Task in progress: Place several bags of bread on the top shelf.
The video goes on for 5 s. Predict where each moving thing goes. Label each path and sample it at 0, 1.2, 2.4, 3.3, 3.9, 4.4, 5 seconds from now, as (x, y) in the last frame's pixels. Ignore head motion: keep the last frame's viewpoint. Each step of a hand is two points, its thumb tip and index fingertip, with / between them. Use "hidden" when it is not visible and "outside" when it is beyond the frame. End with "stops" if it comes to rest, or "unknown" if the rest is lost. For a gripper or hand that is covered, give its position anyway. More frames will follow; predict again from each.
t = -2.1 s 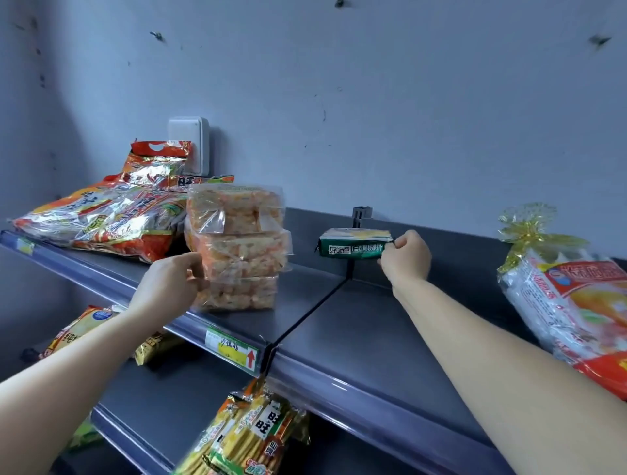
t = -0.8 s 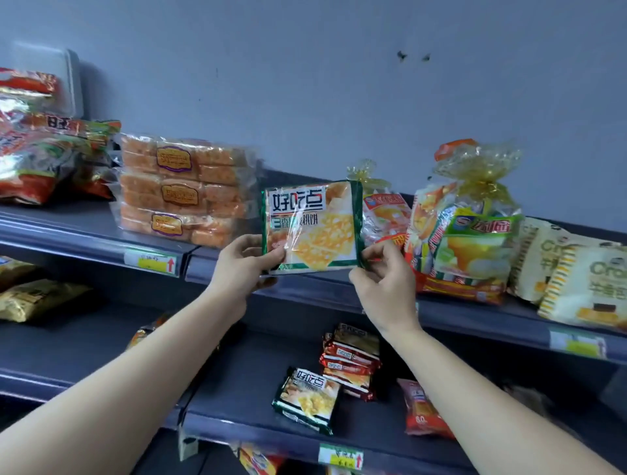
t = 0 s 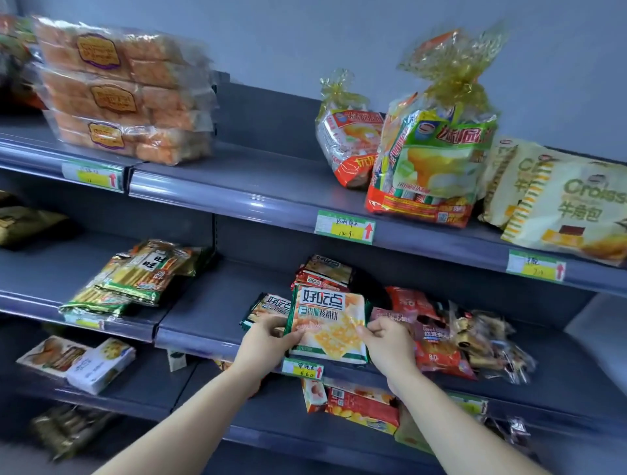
green and white cookie pack: (328, 324) (316, 314) (315, 300) stops
red-label bread bag with gold tie: (351, 142) (351, 142) (352, 138) (391, 105) (350, 130) (344, 120) (344, 120)
bread bag with orange handle: (392, 142) (392, 142) (392, 142) (409, 158) (378, 143) (367, 130) (367, 130)
green-label bread bag with gold tie: (434, 162) (434, 162) (434, 162) (434, 162) (434, 162) (452, 172) (405, 156)
left hand: (300, 330)/(299, 326) (302, 311)/(303, 302) (357, 134)/(328, 126) (369, 108)/(365, 67) (348, 103)/(341, 84) (486, 160)/(507, 98) (413, 140)/(438, 109)
right hand: (358, 326)/(362, 334) (328, 306)/(331, 290) (371, 127)/(372, 109) (395, 142)/(393, 118) (388, 78)/(391, 75) (563, 66)/(569, 58) (462, 166)/(468, 142)

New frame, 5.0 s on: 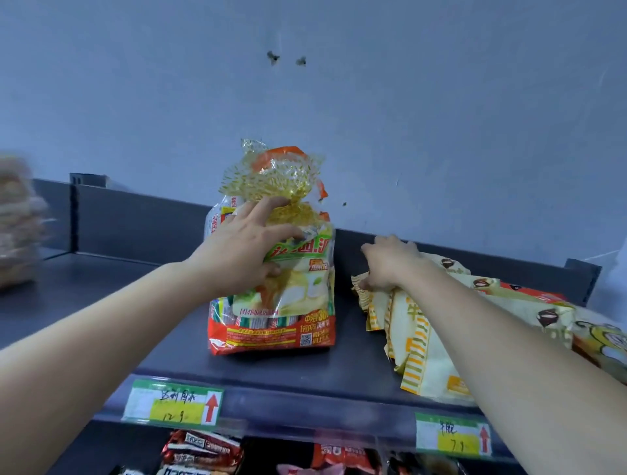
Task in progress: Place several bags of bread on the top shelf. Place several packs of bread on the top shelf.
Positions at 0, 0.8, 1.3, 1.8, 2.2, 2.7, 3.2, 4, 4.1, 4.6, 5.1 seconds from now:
stack of three clear packs of orange bread: (18, 223) (18, 223) outside outside (5, 218) outside outside outside outside hidden hidden
left hand: (282, 266)/(308, 229) (202, 279)/(205, 217) outside outside outside outside outside outside outside outside outside
right hand: (360, 282)/(365, 253) (284, 190)/(291, 199) outside outside outside outside outside outside outside outside outside

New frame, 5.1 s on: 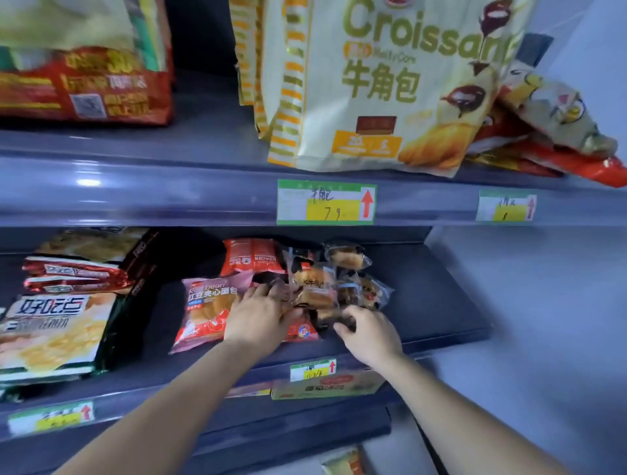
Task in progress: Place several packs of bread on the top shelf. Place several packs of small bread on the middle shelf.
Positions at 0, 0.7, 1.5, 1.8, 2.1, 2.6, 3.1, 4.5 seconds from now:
small bread in clear wrapper: (316, 299) (341, 317) (363, 326) (362, 325) (367, 316) (361, 314) (357, 319) (367, 308)
small bread in clear wrapper: hidden (353, 286) (365, 290) (363, 288) (361, 284) (354, 285) (352, 291) (358, 284)
small bread in clear wrapper: hidden (385, 283) (385, 283) (382, 279) (363, 266) (354, 266) stops
left hand: (300, 305)/(281, 280) (338, 319)/(329, 298) (363, 342)/(364, 279) (357, 339)/(365, 278) (351, 337)/(350, 285) (362, 344)/(342, 288) (352, 337)/(350, 269) (373, 314)/(352, 262)
right hand: (335, 320)/(340, 312) (373, 313)/(360, 303) (395, 298)/(388, 297) (376, 279)/(383, 283) (374, 285)/(381, 280) (363, 281)/(366, 278) (359, 244)/(360, 243) (332, 251)/(339, 246)

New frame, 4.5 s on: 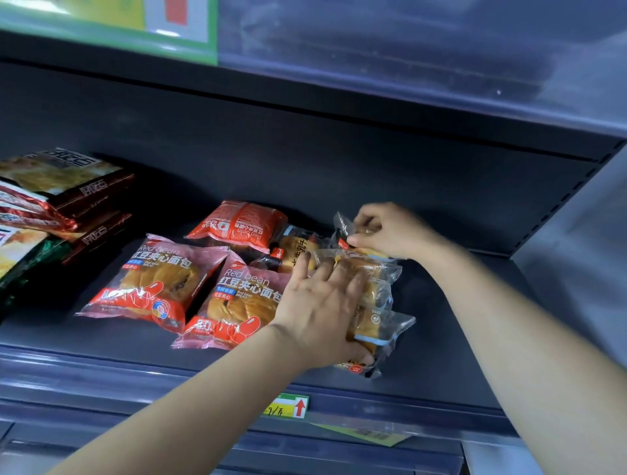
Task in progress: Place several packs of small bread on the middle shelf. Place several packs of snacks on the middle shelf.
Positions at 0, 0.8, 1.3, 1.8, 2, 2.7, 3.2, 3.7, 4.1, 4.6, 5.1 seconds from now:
small bread in clear wrapper: (375, 335) (362, 341) (341, 337) stops
small bread in clear wrapper: (374, 294) (365, 296) (352, 297) stops
small bread in clear wrapper: (372, 268) (372, 268) (347, 266) (353, 271) (351, 270) (351, 270) (351, 270) (351, 270) (351, 270) (334, 253) (322, 241)
small bread in clear wrapper: (355, 238) (357, 240) (350, 241) (356, 247) (362, 244) (347, 239) (340, 234) (337, 230) (336, 222) stops
small bread in clear wrapper: (298, 249) (298, 249) (302, 247) (310, 230) (320, 214) (332, 208) (338, 205) stops
left hand: (381, 347)/(368, 257) (350, 353)/(354, 260) (290, 241)/(295, 233) (299, 242)/(287, 221) (303, 218)/(305, 199) (315, 214)/(305, 181) (306, 229)/(319, 205) (309, 243)/(311, 237) (293, 264)/(308, 245) (312, 242)/(301, 236) (320, 308)/(334, 285)
right hand: (344, 236)/(356, 232) (387, 222)/(374, 214) (333, 279)/(347, 228) (333, 287)/(353, 236) (367, 253)/(372, 233) (373, 234)/(383, 217) (368, 216)/(368, 214) (352, 242)/(357, 227) (364, 242)/(371, 259) (356, 258)/(360, 247) (382, 313)/(361, 294)

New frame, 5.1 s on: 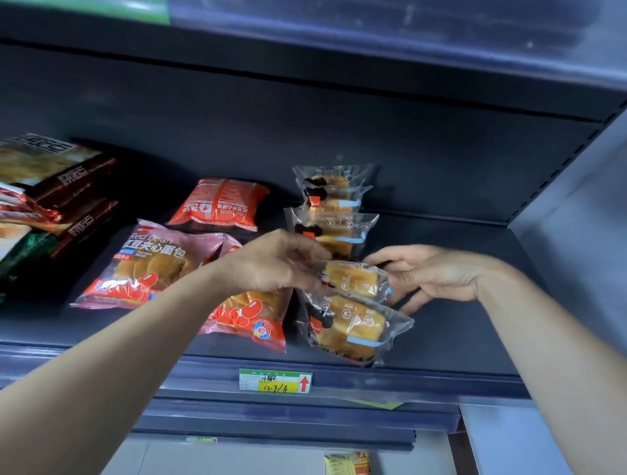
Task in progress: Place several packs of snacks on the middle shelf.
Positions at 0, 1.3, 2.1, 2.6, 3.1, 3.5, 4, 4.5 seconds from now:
small bread in clear wrapper: (353, 279) (306, 246) stops
pink red bean bread pack: (144, 265) (144, 265) (111, 282) (111, 267) stops
pink red bean bread pack: (250, 306) (252, 290) (227, 282) (227, 282) (227, 282) (227, 282) (236, 277) (243, 217)
pink red bean bread pack: (219, 204) (219, 204) (219, 204) (228, 204) (246, 200) (243, 186) (245, 166) (245, 166)
left hand: (319, 288)/(332, 264) (249, 278)/(212, 268) (176, 235)/(168, 204) (201, 214)/(196, 192) (230, 164)/(220, 168) (232, 187)/(197, 143) (230, 275)/(239, 223) (218, 237)/(192, 164)
right hand: (382, 290)/(360, 271) (333, 244)/(332, 235) (252, 246)/(255, 223) (257, 231)/(259, 219) (259, 220)/(262, 197) (259, 227)/(260, 212) (265, 222)/(264, 209) (258, 230)/(257, 208)

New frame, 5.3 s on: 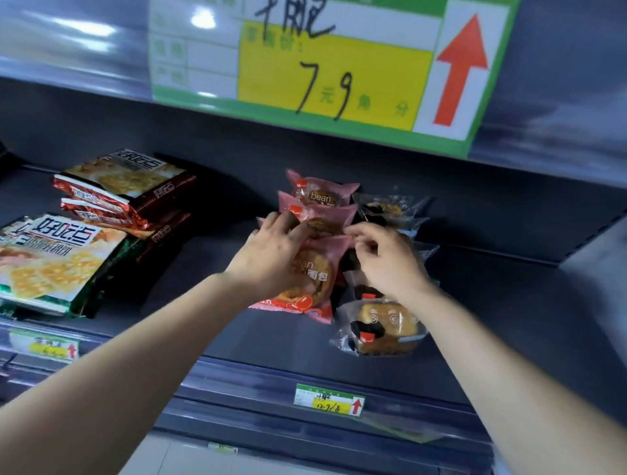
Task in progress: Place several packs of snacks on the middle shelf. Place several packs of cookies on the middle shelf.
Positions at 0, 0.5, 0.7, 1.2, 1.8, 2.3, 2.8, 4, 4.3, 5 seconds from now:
green and white cookie pack: (61, 261) (61, 261) (61, 261) (61, 261) (61, 261) (61, 261) (61, 261) (62, 262) (31, 247) (32, 261)
green and white cookie pack pile: (14, 235) (14, 235) (14, 235) (14, 235) (14, 235) (14, 235) (14, 235) outside (25, 290) outside
small bread in clear wrapper: (382, 328) (372, 325) (379, 304) (387, 304) stops
left hand: (309, 288)/(308, 231) (301, 312)/(301, 221) (295, 307)/(295, 232) (304, 309)/(263, 217) (301, 295)/(275, 249) (284, 308)/(260, 260) (226, 343)/(212, 295) (8, 253)/(2, 275) outside (45, 162)/(68, 183)
right hand: (358, 239)/(342, 227) (383, 369)/(361, 263) (379, 310)/(376, 247) (380, 325)/(435, 253) (378, 311)/(409, 284) (386, 324)/(417, 299) (358, 354)/(382, 332) (66, 278)/(89, 279) (44, 264)/(67, 263) (148, 179)/(185, 212)

